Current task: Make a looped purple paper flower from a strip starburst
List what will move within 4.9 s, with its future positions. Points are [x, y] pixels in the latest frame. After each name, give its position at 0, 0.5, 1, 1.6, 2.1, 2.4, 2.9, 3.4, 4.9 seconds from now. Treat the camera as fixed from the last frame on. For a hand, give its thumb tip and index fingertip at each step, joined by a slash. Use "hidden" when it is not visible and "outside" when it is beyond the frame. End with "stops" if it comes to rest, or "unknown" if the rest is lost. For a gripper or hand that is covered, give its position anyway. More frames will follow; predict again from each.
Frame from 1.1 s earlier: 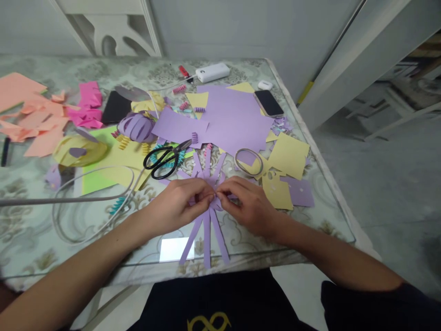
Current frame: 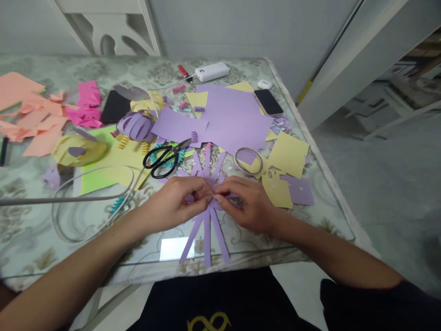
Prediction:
left hand: [211, 198]/[209, 202] [212, 200]/[209, 205] [207, 190]/[203, 198] [217, 194]/[209, 200] [215, 206]/[209, 214] [214, 203]/[214, 207] [212, 194]/[207, 208] stops
right hand: [219, 197]/[216, 199] [221, 197]/[220, 202] [244, 164]/[240, 164] [224, 163]/[218, 162] [214, 180]/[214, 178] [216, 185]/[215, 183] stops

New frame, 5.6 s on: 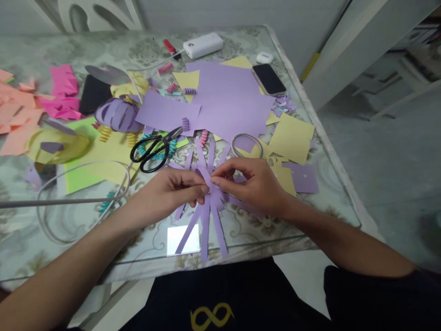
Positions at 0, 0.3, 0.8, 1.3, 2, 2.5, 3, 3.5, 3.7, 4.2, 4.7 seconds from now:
left hand: [209, 190]/[205, 202] [209, 190]/[206, 201] [208, 190]/[207, 200] [209, 191]/[205, 202] [208, 190]/[204, 202] [207, 189]/[207, 196] [209, 188]/[203, 198] [211, 188]/[200, 199] [213, 187]/[203, 198] [216, 183]/[204, 196] [203, 172]/[210, 197]
right hand: [214, 180]/[212, 179] [212, 181]/[211, 180] [212, 183]/[210, 181] [212, 184]/[210, 181] [215, 186]/[208, 177] [214, 188]/[210, 175] [213, 190]/[211, 179] [217, 179]/[212, 174] [217, 179]/[213, 173] [221, 167]/[219, 163] [223, 162]/[221, 160]

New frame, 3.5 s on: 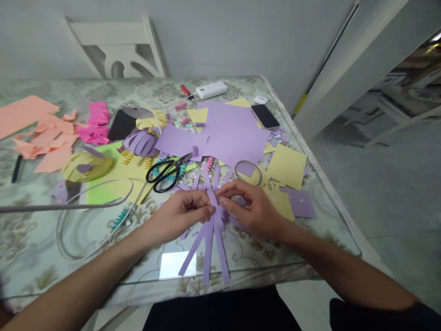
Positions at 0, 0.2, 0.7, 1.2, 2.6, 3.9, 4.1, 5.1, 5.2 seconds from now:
black-handled scissors: [169, 171] [169, 171] [169, 171] [169, 171] [168, 169] [176, 163] [180, 166] [184, 181] [187, 181]
thin roll of tape: [248, 174] [248, 174] [248, 174] [248, 174] [245, 173] [238, 175] [235, 176] [234, 184] [236, 186]
left hand: [216, 209]/[207, 218] [219, 208]/[209, 218] [221, 204]/[210, 216] [211, 194]/[216, 217] [161, 161]/[163, 159] [171, 172]/[170, 165] [175, 174]/[174, 166] [191, 180]/[182, 179] [194, 183]/[183, 182]
right hand: [222, 201]/[218, 196] [222, 201]/[219, 196] [226, 190]/[224, 186] [227, 185]/[226, 183] [239, 179]/[238, 162] [237, 173]/[235, 163] [236, 175]/[236, 168] [233, 178]/[232, 177] [234, 177]/[231, 175]

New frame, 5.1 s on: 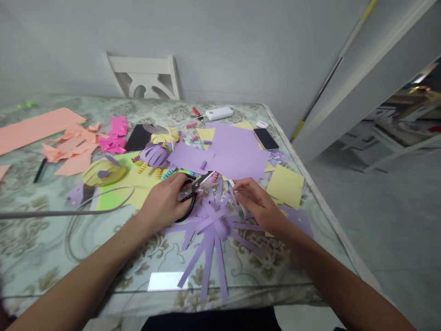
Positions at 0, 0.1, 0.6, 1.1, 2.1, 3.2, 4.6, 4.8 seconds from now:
black-handled scissors: [190, 192] [193, 193] [199, 199] [200, 200] [201, 203] [177, 175] stops
thin roll of tape: [237, 199] [238, 201] [238, 205] [233, 202] [228, 207] [246, 189] stops
left hand: [197, 192]/[188, 190] [199, 195]/[190, 193] [201, 203]/[190, 204] [203, 203]/[191, 206] [198, 204]/[193, 209] [181, 176]/[181, 175] [205, 201]/[203, 197] [211, 207]/[206, 195]
right hand: [236, 193]/[235, 192] [237, 192]/[234, 190] [235, 192]/[228, 187] [231, 206]/[227, 186] [227, 214]/[217, 196] [239, 192]/[236, 181] [222, 226]/[214, 201] [223, 217]/[217, 200]

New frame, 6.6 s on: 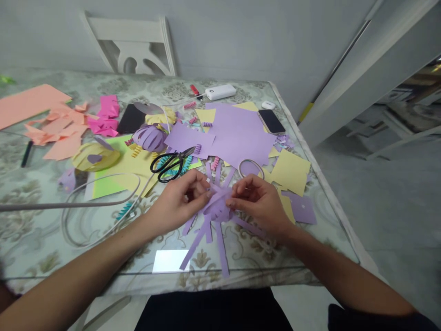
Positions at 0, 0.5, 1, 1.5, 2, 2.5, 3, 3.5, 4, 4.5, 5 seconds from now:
small white piece of tape: [208, 181] [216, 192] [211, 185] [218, 202] [218, 206] [217, 206] [217, 205] [217, 204] [218, 204] [218, 201] hidden
left hand: [212, 194]/[208, 190] [218, 212]/[215, 204] [219, 205]/[211, 193] [214, 204]/[210, 211] [214, 208]/[208, 215] [214, 209]/[211, 214] [214, 209]/[209, 213] [214, 208]/[208, 213] [216, 205]/[210, 211] [214, 203]/[211, 203] [217, 205]/[215, 208]
right hand: [225, 205]/[241, 195] [221, 209]/[239, 201] [221, 204]/[224, 192] [219, 206]/[220, 201] [217, 212]/[218, 204] [216, 213]/[215, 206] [217, 210]/[215, 205] [216, 211]/[215, 204] [219, 209]/[218, 205] [219, 207]/[220, 202] [216, 214]/[220, 207]

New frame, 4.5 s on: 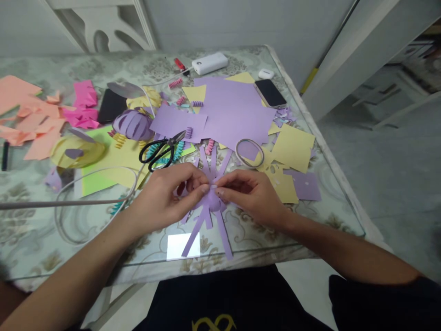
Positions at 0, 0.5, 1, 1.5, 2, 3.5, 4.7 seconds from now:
right hand: [214, 193]/[215, 187] [212, 201]/[216, 192] [214, 198]/[213, 200] [214, 198]/[214, 201] [217, 192]/[213, 193] [217, 193]/[216, 197] [218, 193]/[215, 197]

